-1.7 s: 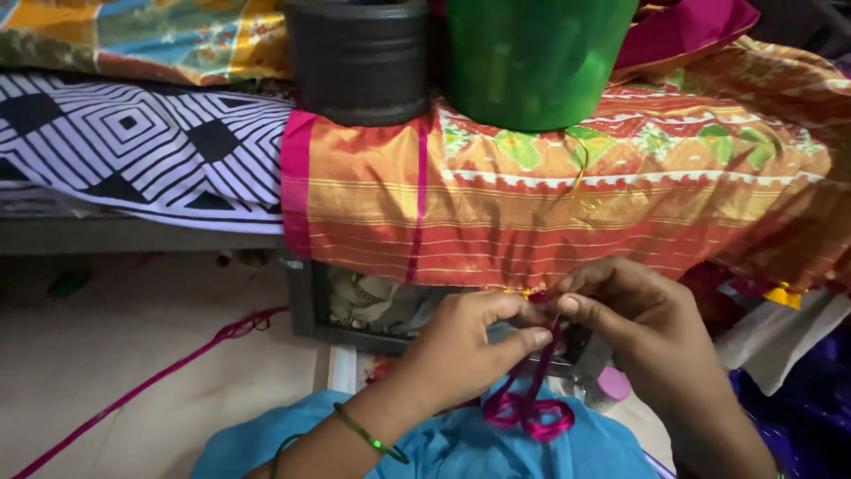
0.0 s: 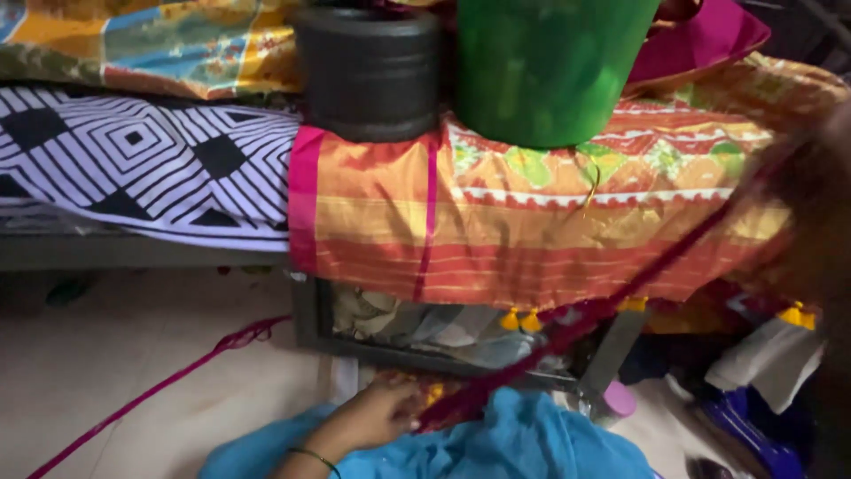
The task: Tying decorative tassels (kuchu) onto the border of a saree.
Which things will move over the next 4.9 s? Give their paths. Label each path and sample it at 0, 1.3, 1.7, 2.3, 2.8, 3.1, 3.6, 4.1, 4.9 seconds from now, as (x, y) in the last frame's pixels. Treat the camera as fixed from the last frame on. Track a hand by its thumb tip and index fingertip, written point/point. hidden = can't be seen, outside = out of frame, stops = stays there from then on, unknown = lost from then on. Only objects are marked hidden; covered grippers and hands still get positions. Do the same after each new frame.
magenta silk thread bundle: (578, 326) (555, 457) stops
black-handled scissors: hidden hidden hidden outside (616, 432) (623, 436) (623, 434) (646, 453) (677, 403)
orange silk saree with tassels: (519, 226) (520, 246) (521, 241) stops
left hand: (418, 417)/(424, 394) (516, 344)/(523, 346) (516, 323)/(523, 313) (527, 350)/(525, 330) (519, 343)/(519, 328) (515, 341)/(516, 342) (516, 338)/(520, 338) (522, 310)/(524, 311) (537, 339)/(534, 337)

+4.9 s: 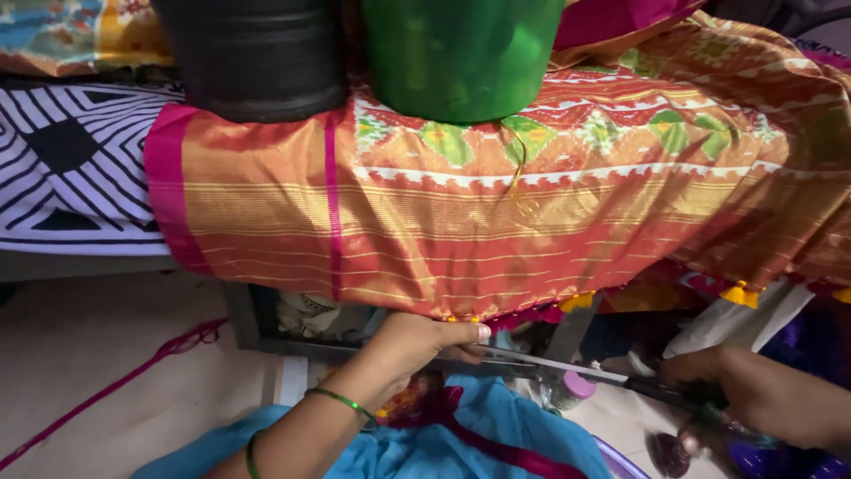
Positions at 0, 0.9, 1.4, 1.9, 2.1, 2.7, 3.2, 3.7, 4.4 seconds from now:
magenta silk thread bundle: (499, 447) (499, 447) (487, 406) (425, 398) (422, 397) (424, 398) (427, 398) (427, 398) (418, 390)
left hand: (481, 330)/(480, 327) (465, 315)/(466, 303) (449, 328)/(457, 334) (435, 348)/(444, 346) (437, 355)/(446, 348) (437, 360)/(447, 351) (440, 360)/(447, 356) (441, 358)/(448, 357) (445, 355)/(458, 344)

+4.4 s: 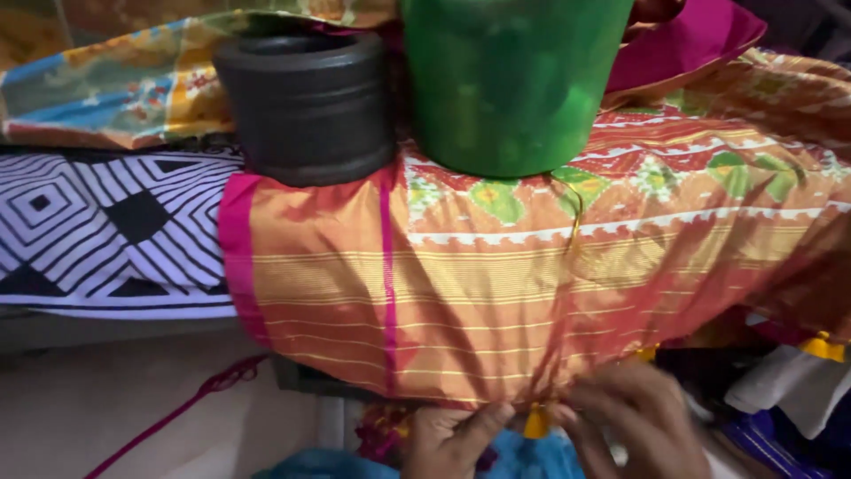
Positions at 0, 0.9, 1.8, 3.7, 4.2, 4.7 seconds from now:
magenta silk thread bundle: (485, 456) (495, 412) (480, 424) hidden hidden (537, 475)
left hand: (501, 409)/(512, 397) (486, 391)/(505, 392) (484, 390)/(502, 387) (473, 379)/(492, 382) (470, 381)/(490, 393) (475, 407)/(476, 399)
right hand: (546, 407)/(564, 400) (540, 374)/(549, 374) (539, 373)/(547, 371) unknown

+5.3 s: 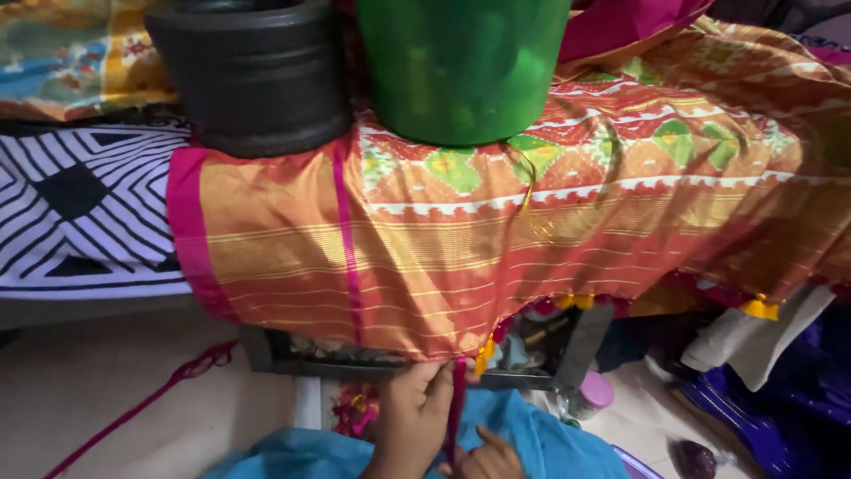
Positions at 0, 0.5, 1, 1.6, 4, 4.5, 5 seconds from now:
magenta silk thread bundle: (456, 406) (450, 388) (454, 390) (455, 403) (513, 410) (510, 417) (454, 422)
left hand: (456, 368)/(460, 360) (444, 381)/(459, 383) (456, 341)/(461, 330) (455, 411)/(465, 410) (458, 341)/(465, 331) (445, 355)/(455, 343) (453, 364)/(472, 371)
right hand: (441, 464)/(458, 448) (478, 354)/(456, 362) (464, 403)/(454, 406) (479, 343)/(458, 363) unknown

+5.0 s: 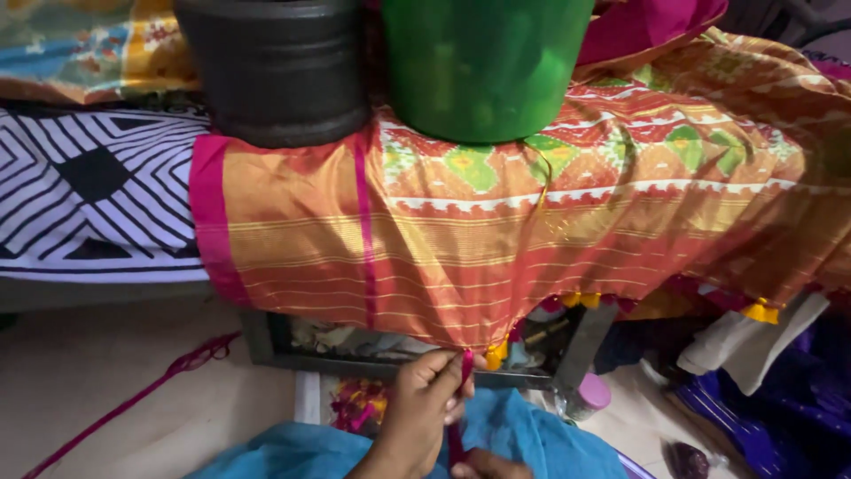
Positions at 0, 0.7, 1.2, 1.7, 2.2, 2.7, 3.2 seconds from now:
magenta silk thread bundle: (457, 419) (488, 430) (471, 453) (466, 421) (468, 445) stops
purple comb: hidden hidden hidden hidden (571, 372) (545, 389) (546, 401)
left hand: (461, 361)/(480, 368) (462, 352)/(467, 346) (467, 337)/(466, 304) (469, 336)/(476, 334) (463, 342)/(470, 345) (458, 341)/(466, 339) (460, 340)/(466, 339)
right hand: (461, 473)/(472, 475) (481, 354)/(476, 355) unknown

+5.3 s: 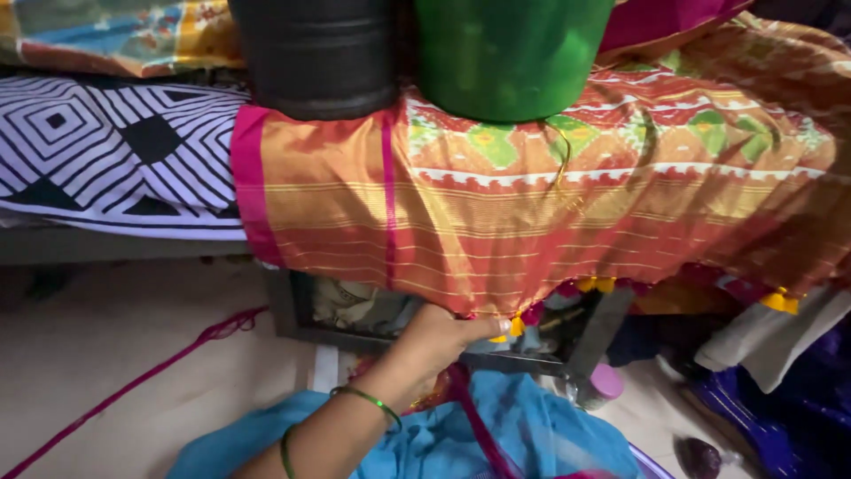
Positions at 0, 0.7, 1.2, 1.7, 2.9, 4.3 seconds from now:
magenta silk thread bundle: (479, 426) (477, 423) (475, 420) (481, 391) (470, 377) (478, 383)
black-handled scissors: hidden (641, 392) (637, 419) hidden hidden hidden
left hand: (502, 325)/(504, 303) (507, 335)/(501, 324) (505, 324)/(501, 321) (477, 321)/(484, 330) (484, 328)/(493, 329) (463, 320)/(476, 329)

